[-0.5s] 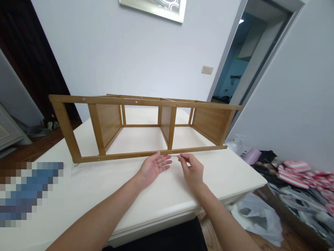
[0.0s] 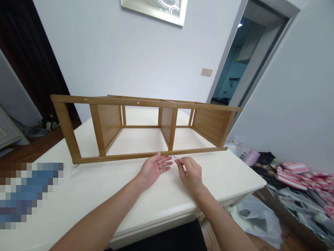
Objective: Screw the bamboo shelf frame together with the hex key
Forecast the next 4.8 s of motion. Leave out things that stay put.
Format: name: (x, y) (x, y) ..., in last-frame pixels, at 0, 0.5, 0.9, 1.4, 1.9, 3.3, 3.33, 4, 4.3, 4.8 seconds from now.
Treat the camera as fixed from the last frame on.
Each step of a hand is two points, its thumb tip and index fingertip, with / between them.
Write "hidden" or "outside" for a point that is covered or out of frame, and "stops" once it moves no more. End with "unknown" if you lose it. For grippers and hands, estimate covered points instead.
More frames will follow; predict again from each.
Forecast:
right hand: (179, 162)/(178, 163) (178, 163)/(174, 163) (176, 162)/(176, 166) (177, 162)/(177, 165) (176, 165)/(172, 163) (173, 167)/(171, 161) (173, 167)/(171, 161) (174, 165)/(172, 164) stops

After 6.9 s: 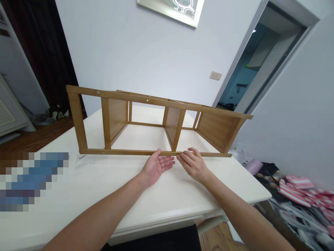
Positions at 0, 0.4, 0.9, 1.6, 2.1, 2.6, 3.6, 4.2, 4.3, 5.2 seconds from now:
right hand: (182, 160)/(175, 159) (181, 160)/(175, 158) (180, 160)/(175, 158) (179, 161)/(175, 159) (181, 162)/(175, 159) (182, 162)/(174, 158) (181, 159)/(176, 157) (179, 160)/(180, 162) (179, 160)/(181, 163) (176, 162)/(175, 162)

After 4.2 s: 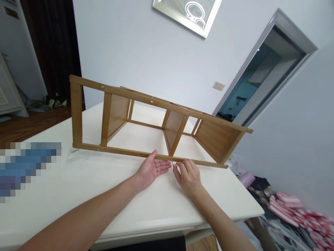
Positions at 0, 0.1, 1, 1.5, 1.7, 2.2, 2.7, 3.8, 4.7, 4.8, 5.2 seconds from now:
bamboo shelf frame: (173, 130) (173, 130) (171, 129) (166, 127) (162, 126) (157, 126) (156, 127) (156, 128) (156, 124) stops
small metal hex key: (173, 164) (173, 164) (170, 162) (181, 160) (182, 159) (174, 158) (171, 160) (200, 169) (207, 168) (209, 170) (203, 172)
left hand: (157, 150)/(168, 160) (158, 150)/(168, 160) (155, 148)/(166, 158) (148, 147)/(152, 151) (144, 147)/(147, 150) (154, 155)/(155, 156) (165, 161)/(168, 161) (187, 169)/(189, 169) (187, 163)/(188, 166) (187, 163)/(188, 166) (187, 166)/(187, 167)
right hand: (176, 165)/(176, 168) (175, 166)/(177, 169) (172, 167)/(171, 167) (182, 160)/(180, 161) (184, 159)/(181, 161) (177, 161)/(174, 163) (174, 162)/(172, 164) (203, 171)/(202, 172) (209, 169)/(207, 164) (210, 170)/(207, 165) (209, 171)/(208, 171)

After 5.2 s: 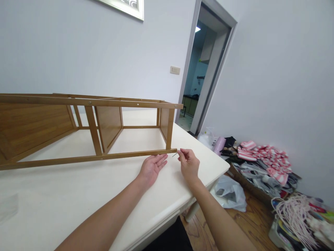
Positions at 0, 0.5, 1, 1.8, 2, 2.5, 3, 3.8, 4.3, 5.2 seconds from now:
right hand: (179, 150)/(180, 151) (176, 157)/(176, 159) (176, 157)/(175, 160) (171, 159)/(172, 161) (171, 160)/(170, 160) (173, 160)/(167, 156) (172, 161)/(172, 164) (172, 160)/(173, 165) (172, 160)/(173, 164) (177, 159)/(174, 158)

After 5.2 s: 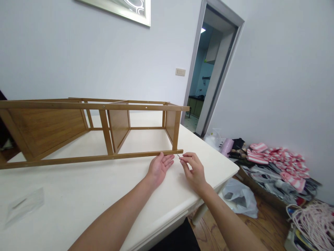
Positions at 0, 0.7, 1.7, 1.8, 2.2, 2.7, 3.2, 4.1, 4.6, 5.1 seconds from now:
right hand: (184, 160)/(181, 159) (186, 156)/(180, 153) (183, 155)/(179, 155) (182, 156)/(179, 156) (179, 156)/(181, 156) (179, 153)/(179, 155) (181, 156)/(180, 156) (181, 156)/(182, 159) (180, 156)/(182, 159) (184, 158)/(178, 157)

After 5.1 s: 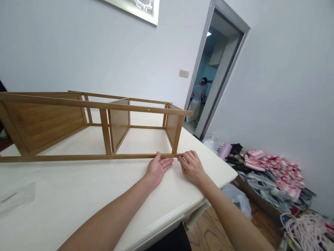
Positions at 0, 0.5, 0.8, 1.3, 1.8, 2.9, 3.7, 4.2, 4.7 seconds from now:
bamboo shelf frame: (119, 127) (117, 127) (119, 126) (120, 128) (127, 125) (126, 127) stops
small metal hex key: (178, 158) (179, 156) (177, 157) (176, 158) (177, 159) (194, 127) (194, 132) (192, 131) (192, 130)
left hand: (159, 151)/(165, 154) (161, 153)/(165, 155) (161, 152)/(168, 155) (167, 154)/(172, 160) (184, 134)/(185, 131) (186, 128)/(179, 129) stops
right hand: (183, 161)/(177, 159) (183, 156)/(180, 155) (180, 156)/(178, 156) (181, 156)/(179, 158) (180, 160)/(178, 161) (198, 129)/(197, 127) (196, 138)/(197, 133) (193, 140)/(193, 131) (197, 141)/(192, 134)

